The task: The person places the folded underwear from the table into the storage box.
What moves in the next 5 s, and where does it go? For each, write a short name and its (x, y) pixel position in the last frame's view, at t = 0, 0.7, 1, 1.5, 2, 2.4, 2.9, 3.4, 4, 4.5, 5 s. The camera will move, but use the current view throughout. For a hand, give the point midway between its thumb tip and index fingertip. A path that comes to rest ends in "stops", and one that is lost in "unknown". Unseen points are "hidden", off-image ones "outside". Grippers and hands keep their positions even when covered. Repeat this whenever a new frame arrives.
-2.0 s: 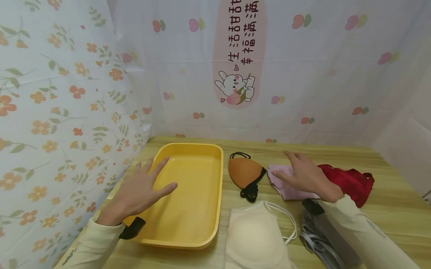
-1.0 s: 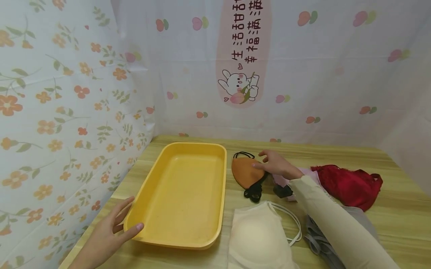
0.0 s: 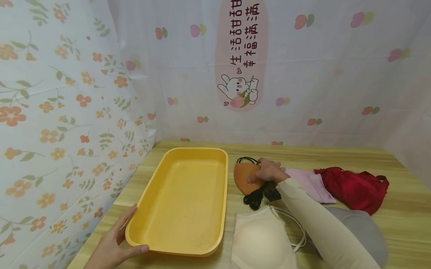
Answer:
orange bra with black straps: (249, 178) (250, 177) (251, 177) (252, 174) (249, 167) (237, 160) (209, 163) (194, 171) (193, 176) stops
right hand: (255, 170) (249, 169) (248, 171) (254, 162) (254, 156) (243, 149) (216, 152) (201, 161) (203, 170) (205, 171) (206, 171)

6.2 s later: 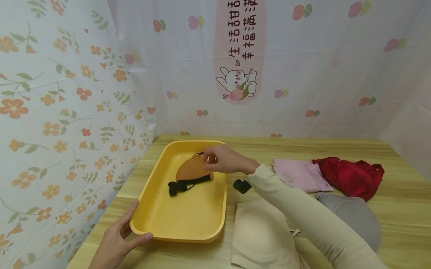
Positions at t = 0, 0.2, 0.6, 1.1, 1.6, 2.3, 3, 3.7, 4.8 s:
cream bra: (261, 234) (261, 234) (261, 234) (261, 234) (261, 234) (260, 231) (257, 227) (256, 224) (252, 203)
right hand: (205, 167) (212, 172) (225, 182) (247, 204) (256, 221) (256, 224) (254, 215) (259, 212) (256, 187)

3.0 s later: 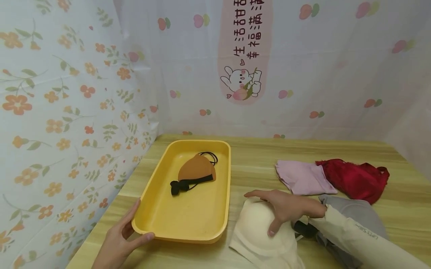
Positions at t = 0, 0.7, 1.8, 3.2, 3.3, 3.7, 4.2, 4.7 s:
cream bra: (262, 229) (261, 225) (257, 204) (211, 131) (208, 125) (204, 129) (195, 157) (194, 168)
right hand: (258, 217) (263, 214) (261, 188) (217, 112) (214, 109) (209, 117) (198, 144) (202, 152)

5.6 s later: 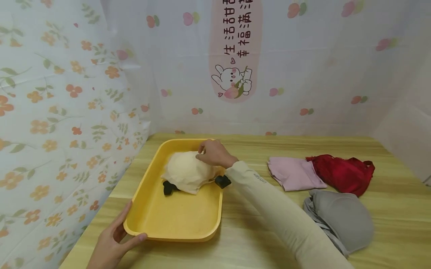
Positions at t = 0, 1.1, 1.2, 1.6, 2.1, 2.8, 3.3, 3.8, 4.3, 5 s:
pink folded bra: (295, 173) (295, 173) (295, 173) (295, 173) (295, 173) (298, 172) (296, 171) (299, 168) (303, 167) (305, 171)
right hand: (200, 157) (263, 155) (269, 156) (286, 161) (292, 167) (293, 168) (293, 169) (290, 165) (292, 158) (287, 159)

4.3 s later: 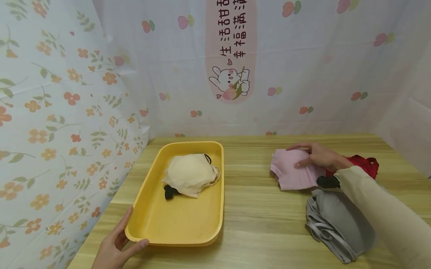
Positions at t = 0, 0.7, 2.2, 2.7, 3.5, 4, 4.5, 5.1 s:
pink folded bra: (296, 169) (291, 172) (270, 180) (259, 179) (242, 180) (224, 183) (204, 191) (192, 206)
right hand: (293, 158) (287, 159) (266, 167) (256, 166) (240, 166) (223, 169) (204, 176) (192, 193)

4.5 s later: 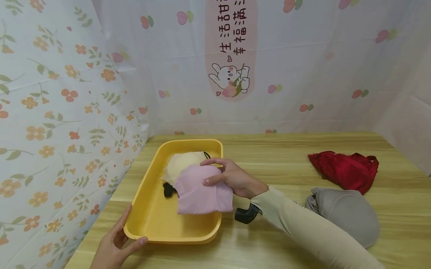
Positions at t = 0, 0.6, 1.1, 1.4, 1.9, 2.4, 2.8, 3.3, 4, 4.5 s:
pink folded bra: (203, 189) (191, 204) (189, 212) stops
right hand: (204, 174) (191, 191) (189, 204) (191, 205) (191, 206) (198, 201) (210, 196) (234, 195) (278, 191) (314, 188)

